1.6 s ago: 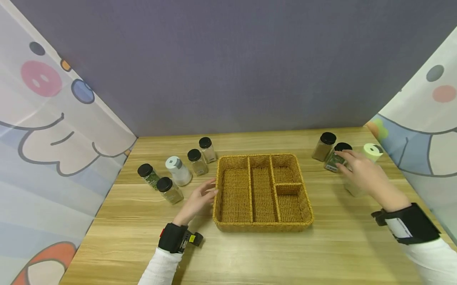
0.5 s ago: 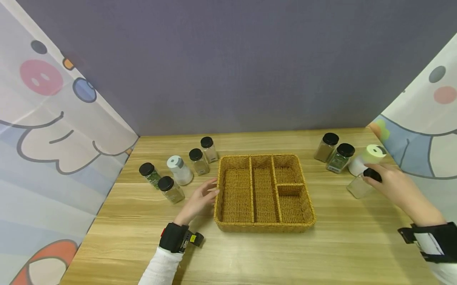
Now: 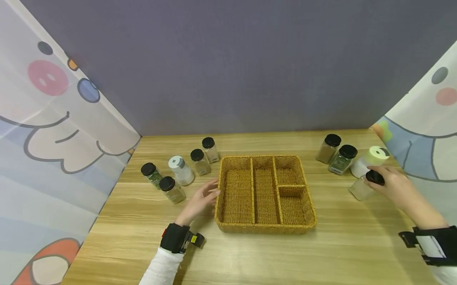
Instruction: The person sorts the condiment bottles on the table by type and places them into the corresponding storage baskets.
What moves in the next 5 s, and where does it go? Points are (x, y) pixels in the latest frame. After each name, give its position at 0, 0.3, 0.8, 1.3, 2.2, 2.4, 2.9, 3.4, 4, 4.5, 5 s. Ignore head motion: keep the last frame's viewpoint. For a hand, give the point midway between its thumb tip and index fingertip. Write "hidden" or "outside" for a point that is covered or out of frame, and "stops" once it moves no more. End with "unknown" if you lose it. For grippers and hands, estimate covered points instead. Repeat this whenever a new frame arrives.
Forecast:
black-lidded jar of white powder: (365, 185) (363, 184) (349, 175) (334, 159) (299, 150) (295, 152) (291, 158) (289, 162) (286, 166) stops
right hand: (373, 175) (371, 176) (356, 169) (337, 152) (300, 145) (296, 147) (290, 154) (289, 159) (286, 162) stops

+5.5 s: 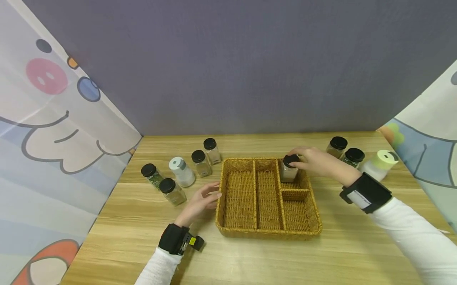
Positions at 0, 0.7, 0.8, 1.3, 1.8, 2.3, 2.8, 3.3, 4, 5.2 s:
black-lidded jar of green herbs: (351, 159) (351, 159) (351, 159) (351, 159) (344, 163) (344, 165) (344, 165) (344, 167) (334, 165) hidden
right hand: (292, 161) (324, 155) (329, 155) (343, 153) (349, 153) (351, 157) (351, 158) (350, 159) (339, 155) (322, 172)

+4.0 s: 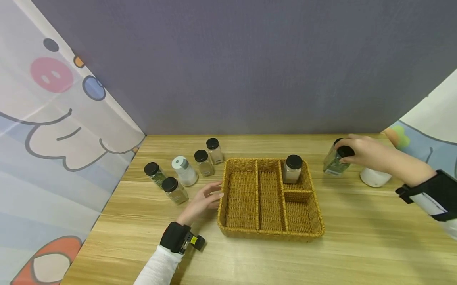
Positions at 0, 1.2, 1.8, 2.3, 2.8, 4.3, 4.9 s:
black-lidded jar of green herbs: (339, 161) (321, 174) (313, 189) (309, 197) (306, 199) (298, 206) (298, 207)
right hand: (342, 157) (325, 172) (317, 187) (312, 197) (308, 200) (300, 206) (301, 207)

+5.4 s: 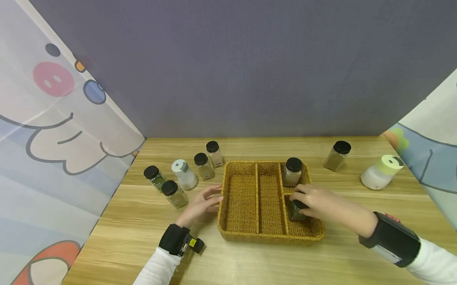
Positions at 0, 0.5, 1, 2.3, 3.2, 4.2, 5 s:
right hand: (298, 210) (296, 209) (296, 197) (326, 151) (336, 145) (338, 153) (336, 153)

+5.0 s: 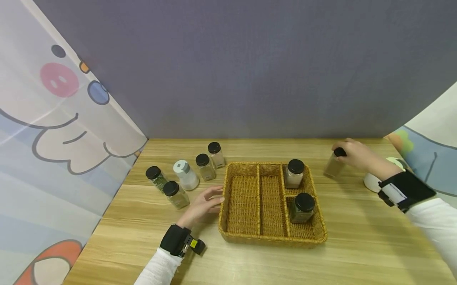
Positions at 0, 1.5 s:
black-lidded jar of brown spice: (335, 163) (309, 143)
right hand: (339, 155) (310, 135)

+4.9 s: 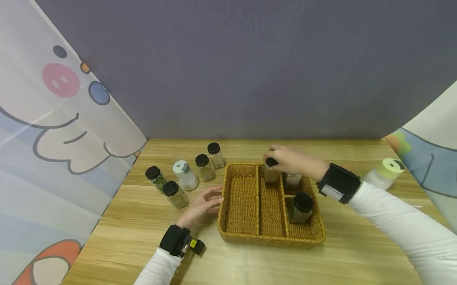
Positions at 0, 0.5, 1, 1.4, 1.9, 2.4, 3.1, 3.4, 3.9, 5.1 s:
right hand: (268, 168) (267, 172) (267, 176) (266, 177) (265, 177) (264, 177) (264, 171) (270, 167) (288, 161) (329, 159)

